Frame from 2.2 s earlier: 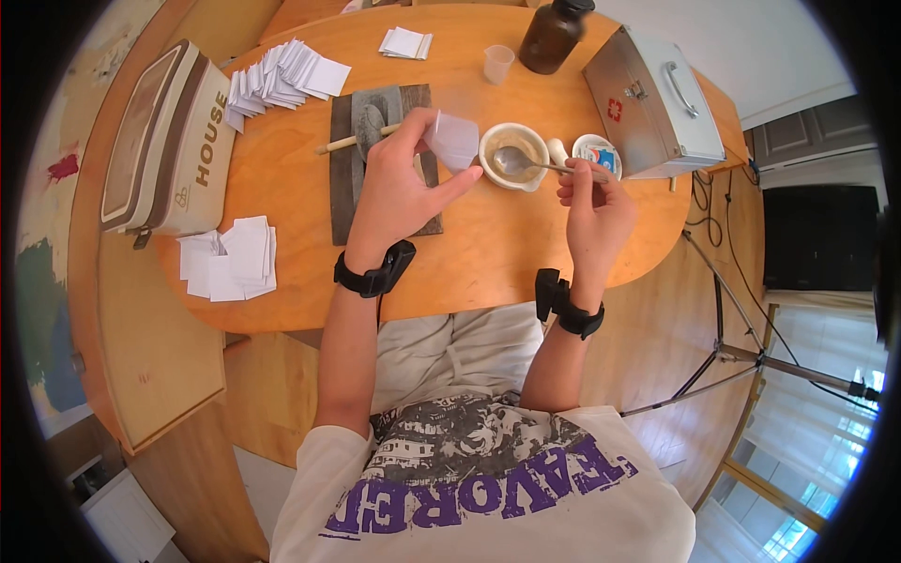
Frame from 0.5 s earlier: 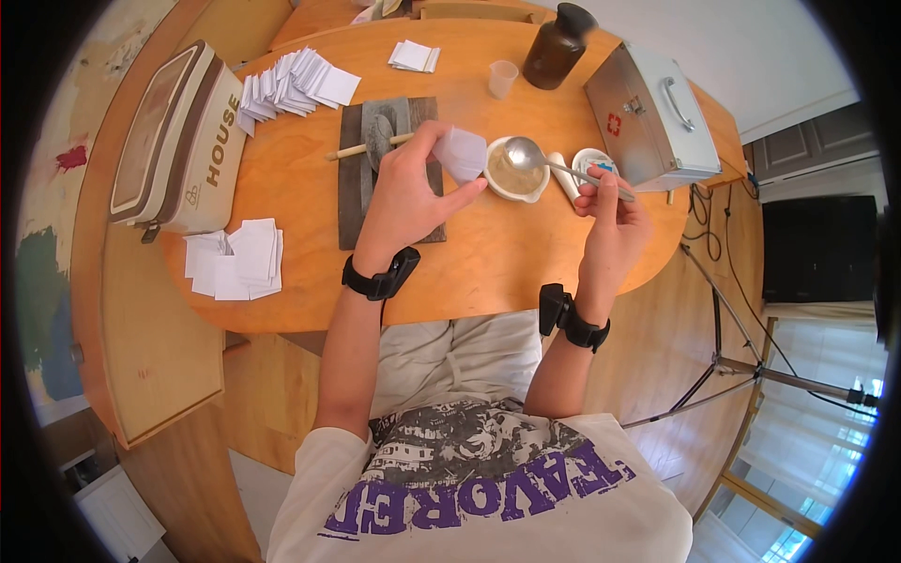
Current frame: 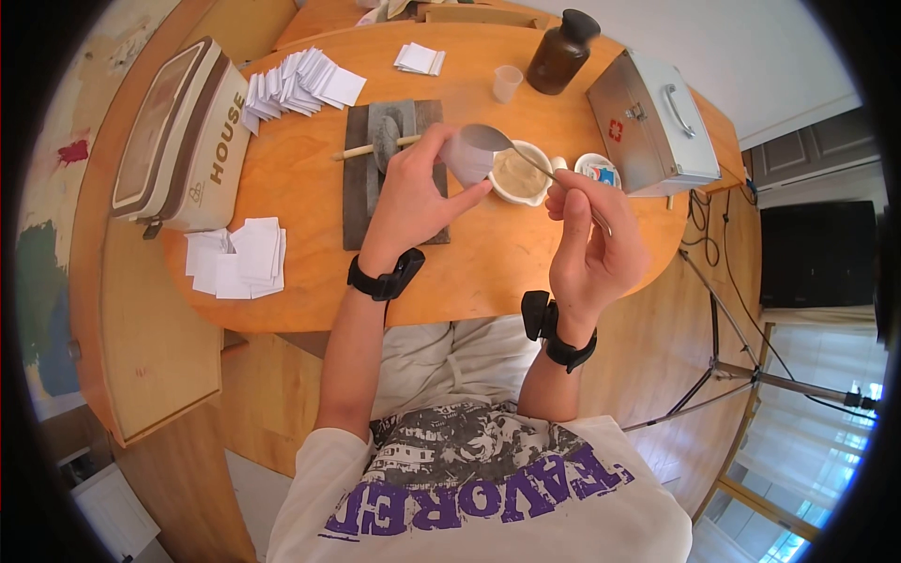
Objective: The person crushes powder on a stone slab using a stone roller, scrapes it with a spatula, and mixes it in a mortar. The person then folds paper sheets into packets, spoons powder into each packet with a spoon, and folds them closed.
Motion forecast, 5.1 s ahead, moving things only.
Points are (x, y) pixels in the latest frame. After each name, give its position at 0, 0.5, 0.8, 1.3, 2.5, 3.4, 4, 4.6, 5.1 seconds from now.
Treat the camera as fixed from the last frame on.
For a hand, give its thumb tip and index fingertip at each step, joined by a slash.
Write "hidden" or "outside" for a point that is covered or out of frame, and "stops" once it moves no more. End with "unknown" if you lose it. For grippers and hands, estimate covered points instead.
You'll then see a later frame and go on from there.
metal spoon: (532, 162) (547, 182) (545, 189) (569, 157) (554, 191) (528, 159) (550, 175) (568, 169) (535, 162)
right hand: (569, 185)/(564, 174) (574, 190)/(571, 183) (567, 192)/(564, 186) (618, 171)/(597, 165) (576, 192)/(573, 188) (569, 177)/(565, 171) (575, 181)/(570, 176) (607, 172)/(591, 171) (572, 180)/(567, 173)

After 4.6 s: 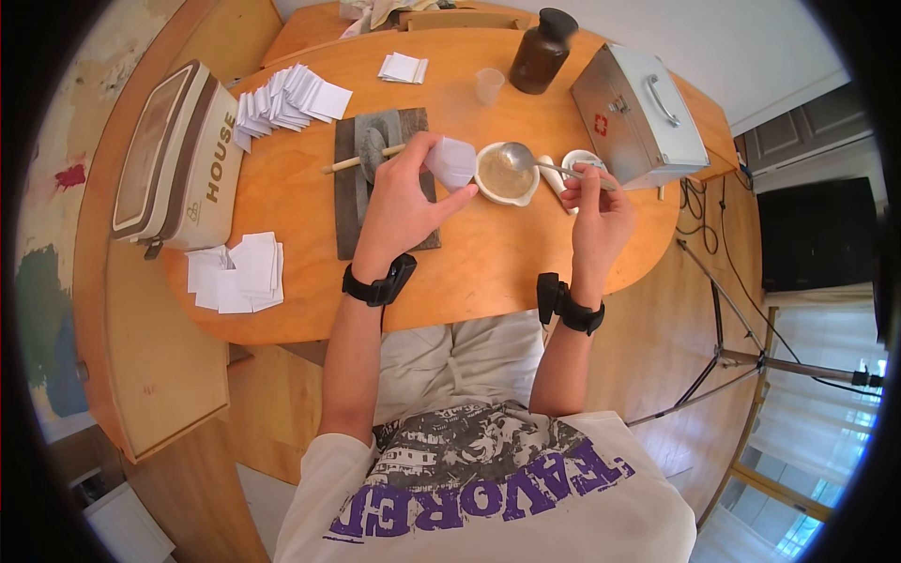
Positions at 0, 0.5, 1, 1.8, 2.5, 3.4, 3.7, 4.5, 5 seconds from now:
metal spoon: (552, 167) (514, 163) (553, 166) (558, 166) (543, 166) (539, 179) (560, 164) (555, 163) (541, 175)
white paper packet: (450, 162) (452, 163) (449, 161) (477, 176) (485, 176) (473, 174) stops
left hand: (472, 188)/(447, 146) (473, 188)/(448, 147) (472, 188)/(446, 146) (491, 198)/(472, 156) (501, 196)/(478, 152) (491, 194)/(467, 154) (493, 195)/(467, 154) (496, 203)/(476, 161) (498, 201)/(479, 162)
right hand: (590, 167)/(574, 167) (551, 178)/(546, 171) (590, 174)/(582, 167) (598, 166)/(581, 167) (573, 176)/(565, 170) (566, 174)/(555, 175) (602, 164)/(585, 165) (590, 172)/(579, 166) (563, 173)/(557, 170)

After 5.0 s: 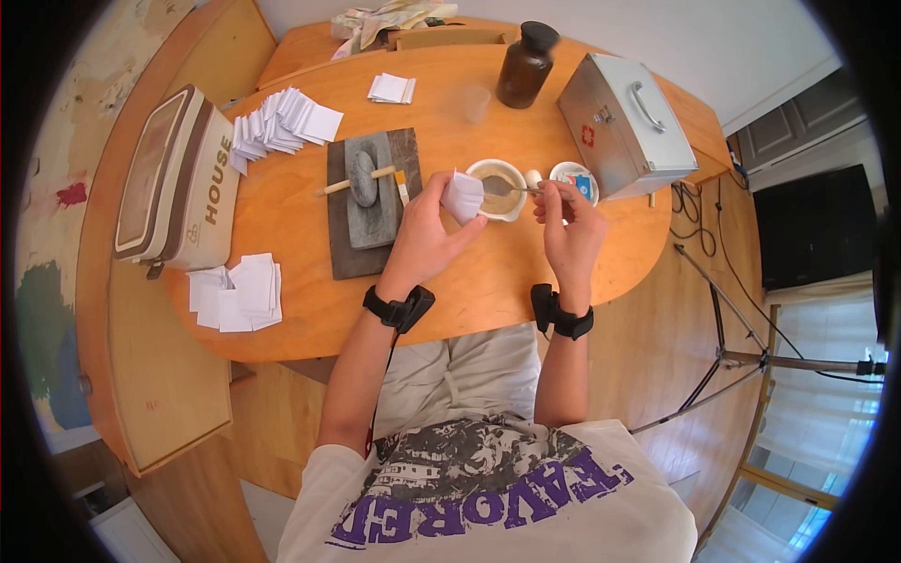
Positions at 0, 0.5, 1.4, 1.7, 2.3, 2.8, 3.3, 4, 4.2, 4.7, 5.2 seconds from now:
metal spoon: (527, 190) (542, 174) (522, 197) (541, 184) (522, 186) (523, 197) (542, 181) (534, 180) (526, 189) (536, 189) (522, 184)
right hand: (548, 187)/(542, 185) (587, 177)/(571, 174) (540, 194)/(536, 190) (576, 182)/(561, 183) (546, 198)/(544, 189) (538, 196)/(537, 191) (581, 178)/(565, 179) (563, 187)/(556, 181) (550, 187)/(544, 185) (570, 184)/(556, 184) (558, 187)/(547, 182)

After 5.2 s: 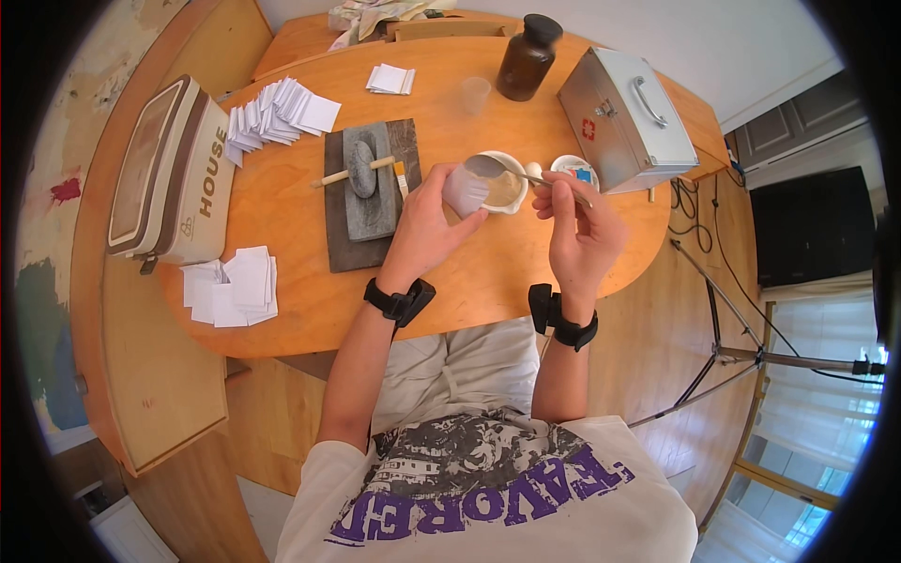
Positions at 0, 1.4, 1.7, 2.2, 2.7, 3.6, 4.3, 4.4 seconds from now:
metal spoon: (525, 176) (524, 178) (533, 179) (525, 189) (528, 197) (524, 205) stops
white paper packet: (465, 190) (465, 190) (469, 189) (466, 196) (445, 215) (421, 227) (448, 276) (456, 272)
left hand: (487, 212)/(465, 170) (486, 211)/(463, 169) (483, 211)/(463, 169) (476, 221)/(470, 171) (441, 217)/(484, 191) (397, 196)/(408, 187) (428, 237)/(433, 225) (435, 237)/(440, 226)
right hand: (562, 179)/(551, 174) (558, 188)/(552, 178) (570, 181)/(560, 176) (555, 182)/(544, 185) (583, 192)/(615, 176) (437, 191)/(432, 186) (456, 229)/(452, 221) (461, 227)/(458, 218)

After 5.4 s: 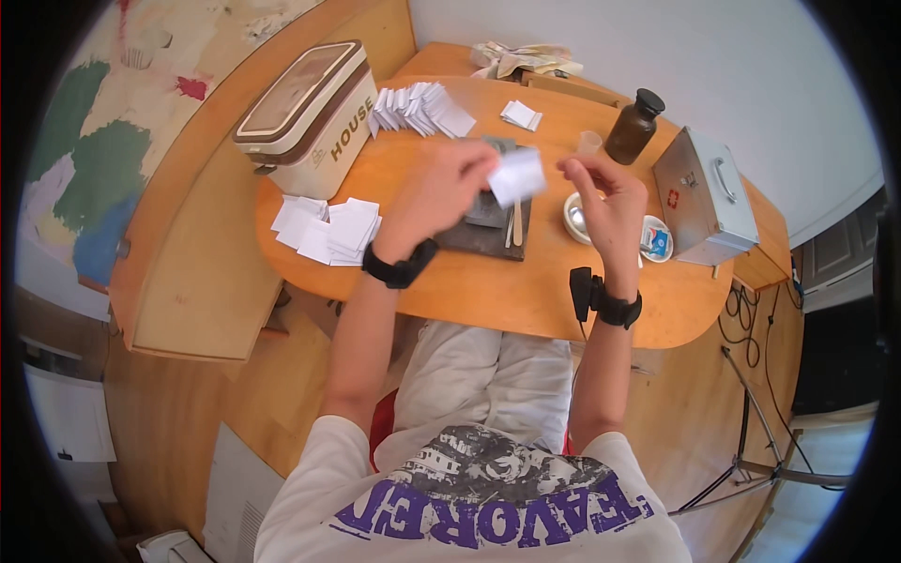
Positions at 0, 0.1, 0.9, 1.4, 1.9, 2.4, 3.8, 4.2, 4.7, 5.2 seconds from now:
white paper packet: (517, 176) (472, 119) (458, 121) stops
white paper packet: (351, 225) (351, 225) (351, 225) (351, 225) (352, 225) (484, 220) (504, 208) (517, 192) stops
left hand: (492, 163)/(492, 160) (447, 114)/(446, 116) (440, 123)/(431, 122) (377, 182)/(358, 180) (364, 235)/(333, 211) (482, 267)/(486, 196) (521, 220)/(529, 216) (533, 209)/(544, 207) (540, 201)/(546, 199) (539, 211)/(544, 199)
right hand: (558, 172)/(555, 173) (602, 170)/(598, 166) (586, 236)/(582, 231) (587, 241)/(581, 239) (580, 256)/(574, 252) (532, 254)/(529, 229) (533, 212)/(532, 191) (541, 196)/(545, 179) stops

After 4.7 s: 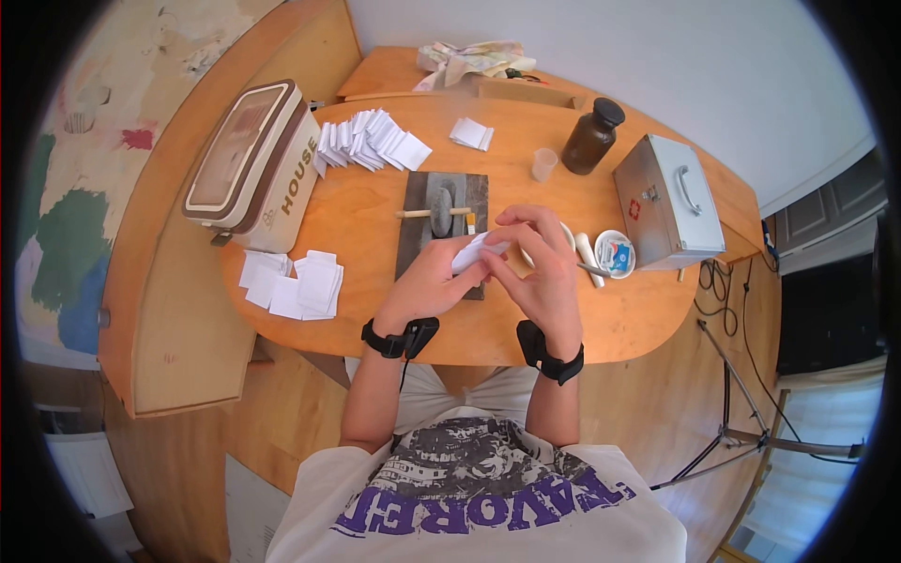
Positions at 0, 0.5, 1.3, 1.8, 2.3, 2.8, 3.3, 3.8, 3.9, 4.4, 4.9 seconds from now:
metal spoon: (580, 266) (580, 266) (580, 266) (580, 266) (580, 266) (570, 260) (569, 248) (573, 252) (578, 251) (580, 229) (540, 243)
white paper packet: (472, 252) (472, 256) (489, 262) (481, 258) (485, 277) (492, 235) (510, 239) (511, 242) (514, 241) (513, 235) (510, 235)
left hand: (490, 262)/(497, 254) (491, 271)/(495, 254) (500, 288)/(503, 247) (487, 276)/(494, 228) (481, 307)/(493, 252) (508, 270)/(507, 219) (517, 271)/(518, 227) (516, 273)/(515, 229) (518, 274)/(514, 227) (524, 266)/(512, 218) (526, 263)/(506, 217)
right hand: (492, 258)/(496, 240) (493, 260)/(495, 241) (475, 295)/(492, 279) (484, 283)/(498, 269) (511, 285)/(505, 259) (610, 250)/(619, 242) (583, 245)/(580, 243) (599, 245)/(587, 248) (606, 245)/(593, 247) (622, 234)/(606, 230) (549, 257)/(550, 244)

